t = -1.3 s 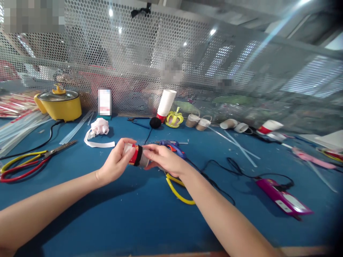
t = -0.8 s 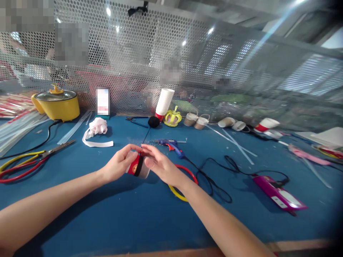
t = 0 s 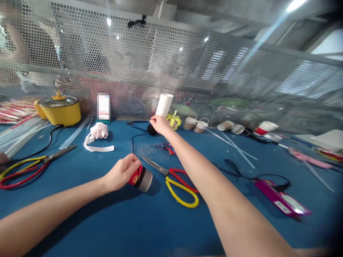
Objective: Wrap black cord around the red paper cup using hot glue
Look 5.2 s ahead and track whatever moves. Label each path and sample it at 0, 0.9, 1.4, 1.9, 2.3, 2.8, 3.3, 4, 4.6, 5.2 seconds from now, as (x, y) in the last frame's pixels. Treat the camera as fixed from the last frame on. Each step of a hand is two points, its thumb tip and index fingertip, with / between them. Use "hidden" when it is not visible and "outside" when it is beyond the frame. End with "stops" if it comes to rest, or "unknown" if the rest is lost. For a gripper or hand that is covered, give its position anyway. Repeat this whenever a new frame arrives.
red paper cup: (140, 177) (138, 173) (137, 171) (133, 167) (134, 167) (133, 168) (132, 167) (132, 168) (135, 170) (135, 171)
blue hot glue gun: (167, 148) (167, 147) (170, 149) (172, 150) (169, 159) (158, 169) (156, 173) (157, 174) (161, 169) (162, 167)
left hand: (140, 160)/(137, 168) (137, 158)/(135, 165) (135, 157)/(133, 163) (132, 153)/(130, 158) (132, 153)/(131, 158) (132, 153)/(131, 158) (132, 153)/(130, 158) (132, 154)/(130, 159) (134, 157)/(132, 161) (134, 159)/(133, 163)
right hand: (148, 120)/(149, 121) (171, 150)/(173, 149) (176, 153)/(175, 155) (172, 164)/(170, 162) (164, 169)/(164, 171) (157, 176)/(156, 178) (155, 179)/(155, 180) (156, 180)/(156, 182) (158, 176)/(161, 181) (159, 174)/(166, 184)

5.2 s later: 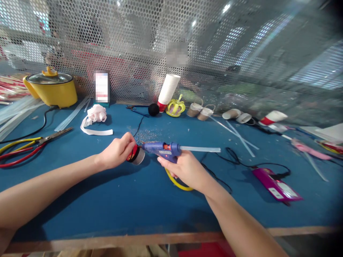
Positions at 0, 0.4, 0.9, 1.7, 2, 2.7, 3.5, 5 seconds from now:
red paper cup: (135, 154) (135, 154) (134, 153) (132, 152) (134, 154) (135, 153) (141, 155) (141, 160)
blue hot glue gun: (165, 151) (165, 151) (161, 156) (158, 160) (161, 155) (164, 143) (175, 137) (175, 137)
black cord: (139, 126) (139, 126) (140, 126) (139, 125) (140, 126) (140, 125) (143, 127) (148, 129)
left hand: (135, 143)/(133, 147) (135, 143)/(133, 147) (134, 140)/(131, 145) (133, 139)/(130, 144) (133, 140)/(131, 145) (134, 142)/(132, 147) (135, 150)/(136, 153) (136, 149)/(138, 147)
right hand: (160, 158)/(166, 168) (159, 158)/(165, 167) (159, 161)/(159, 164) (157, 165)/(156, 168) (159, 160)/(158, 161) (158, 151)/(162, 156) (147, 130)/(145, 145) (141, 136)/(145, 145)

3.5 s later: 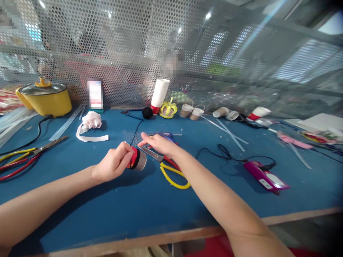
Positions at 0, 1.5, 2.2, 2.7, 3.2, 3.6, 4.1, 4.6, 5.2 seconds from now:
red paper cup: (136, 158) (136, 163) (136, 160) (134, 159) (133, 147) (132, 154) (133, 160) (131, 157) (130, 156)
black cord: (136, 131) (142, 132) (143, 130) (141, 130) (140, 127) (139, 129) (136, 130) (139, 131) (138, 132)
left hand: (131, 154)/(131, 157) (130, 153)/(133, 151) (131, 149)/(132, 147) (129, 143)/(129, 142) (129, 143)/(132, 135) (134, 145)/(136, 142) (135, 149)/(134, 150) (129, 145)/(126, 149) (128, 144)/(127, 148)
right hand: (141, 133)/(140, 148) (135, 140)/(140, 148) (131, 143)/(137, 152) (130, 143)/(136, 152) (139, 137)/(133, 145) (132, 164)/(133, 145) (143, 137)/(125, 148) (171, 144)/(172, 143) (161, 150)/(162, 151)

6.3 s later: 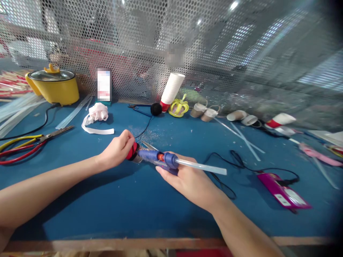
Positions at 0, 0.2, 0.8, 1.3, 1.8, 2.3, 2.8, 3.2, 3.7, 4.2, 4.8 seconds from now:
blue hot glue gun: (161, 158) (160, 159) (162, 156) (164, 149) (164, 148) (164, 153) (159, 159) (159, 160) (164, 150) (164, 143) (175, 135)
right hand: (160, 165)/(158, 164) (159, 166)/(157, 165) (161, 162)/(158, 160) (160, 157)/(159, 157) (159, 156)/(161, 160) (160, 160)/(158, 158) (158, 167)/(156, 166) (158, 167)/(156, 165) (159, 158)/(160, 161) (158, 153)/(163, 157) (173, 135)/(177, 142)

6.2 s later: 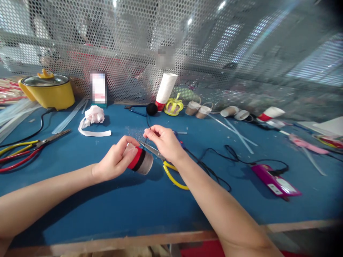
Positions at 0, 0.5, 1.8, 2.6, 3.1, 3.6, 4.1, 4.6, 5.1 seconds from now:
red paper cup: (139, 160) (140, 161) (139, 160) (137, 152) (137, 162) (135, 155) stops
blue hot glue gun: (178, 143) (178, 143) (178, 143) (178, 143) (178, 143) (178, 143) (172, 146) (166, 149) (161, 153)
black cord: (148, 126) (145, 127) (143, 127) (143, 127) (139, 125) stops
left hand: (135, 150)/(137, 147) (134, 153)/(137, 150) (134, 151)/(136, 147) (136, 144)/(139, 136) (137, 147)/(141, 150) (134, 142)/(134, 147) (132, 142)/(131, 146) stops
right hand: (144, 130)/(144, 137) (140, 135)/(142, 144) (133, 142)/(141, 149) (142, 149)/(139, 141) (147, 122)/(135, 137) (238, 105)/(215, 130) unknown

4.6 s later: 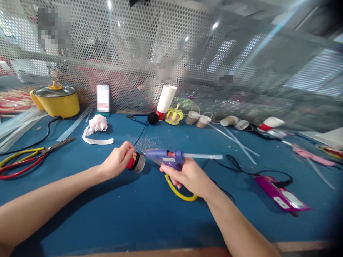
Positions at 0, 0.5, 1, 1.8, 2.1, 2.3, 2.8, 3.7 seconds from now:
blue hot glue gun: (167, 158) (162, 162) (159, 169) (161, 163) (160, 168) (158, 171) (160, 169) (161, 164)
right hand: (162, 165)/(164, 170) (158, 170)/(160, 177) (157, 174)/(158, 177) (158, 169)/(160, 176) (157, 174)/(159, 177) (157, 176)/(158, 179) (158, 176)/(159, 179) (158, 171)/(162, 178)

